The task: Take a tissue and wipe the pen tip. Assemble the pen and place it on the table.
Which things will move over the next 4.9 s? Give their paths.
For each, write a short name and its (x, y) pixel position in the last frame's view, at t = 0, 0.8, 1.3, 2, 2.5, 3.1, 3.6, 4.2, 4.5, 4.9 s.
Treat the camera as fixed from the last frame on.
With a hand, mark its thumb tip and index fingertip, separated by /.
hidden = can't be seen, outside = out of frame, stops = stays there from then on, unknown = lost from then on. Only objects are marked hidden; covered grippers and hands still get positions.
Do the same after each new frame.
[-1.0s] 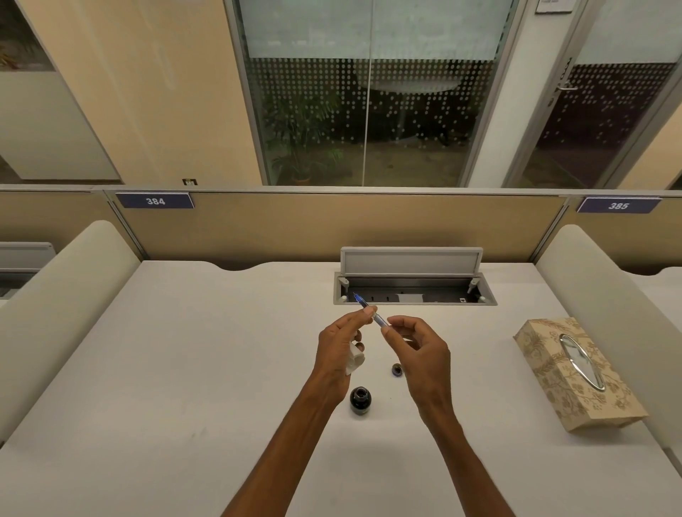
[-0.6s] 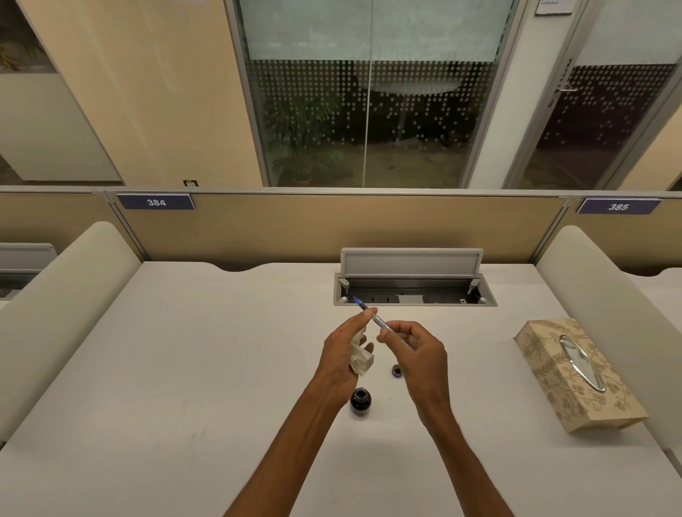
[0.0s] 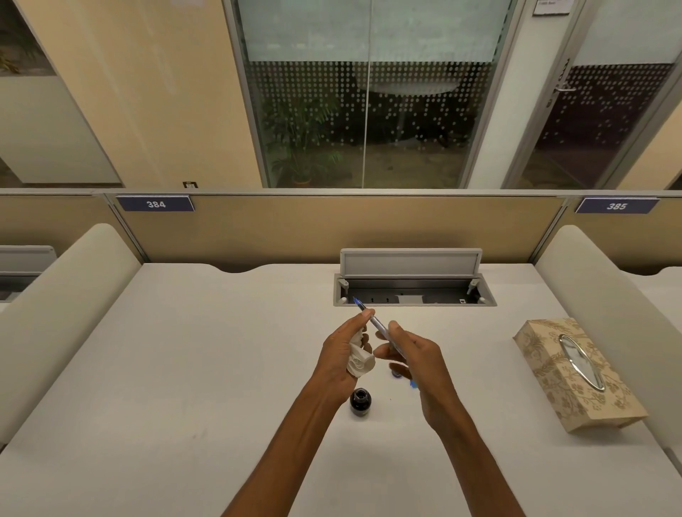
silver pen with blue tip: (382, 328) (383, 326) (381, 332) (378, 336) (379, 340) (383, 356) (393, 384) (387, 412) (386, 413) (388, 421)
crumpled white tissue: (360, 358) (363, 359) (360, 363) (357, 365) (362, 369) (361, 375) (344, 380) (356, 393) (354, 388) (342, 360)
left hand: (368, 314)/(368, 319) (373, 315)/(369, 321) (370, 320)/(368, 323) (368, 315)/(373, 323) (372, 322)/(379, 330) (374, 329)/(381, 335) (345, 363)/(354, 356) (358, 381)/(351, 362) (356, 379)/(351, 357) (341, 353)/(336, 332)
right hand: (387, 328)/(378, 334) (385, 330)/(387, 329) (372, 341)/(385, 330) (381, 336)/(380, 339) (380, 339)/(374, 348) (378, 351)/(376, 358) (391, 384)/(388, 382) (385, 417)/(389, 417) (383, 414)/(391, 417) (361, 348)/(353, 350)

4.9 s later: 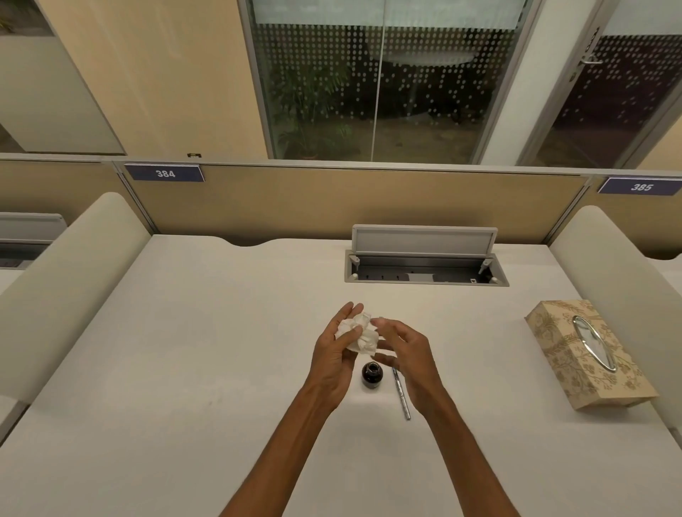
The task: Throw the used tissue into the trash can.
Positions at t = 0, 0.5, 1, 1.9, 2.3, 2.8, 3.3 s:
crumpled white tissue: (359, 334) (324, 333) (263, 352) (121, 514) outside outside outside
left hand: (358, 327)/(353, 306) (322, 323)/(320, 320) (255, 349)/(272, 348) outside/(108, 516) outside outside outside
right hand: (379, 322)/(371, 325) (335, 327)/(332, 313) (278, 338)/(268, 335) (130, 500)/(115, 500) outside outside outside

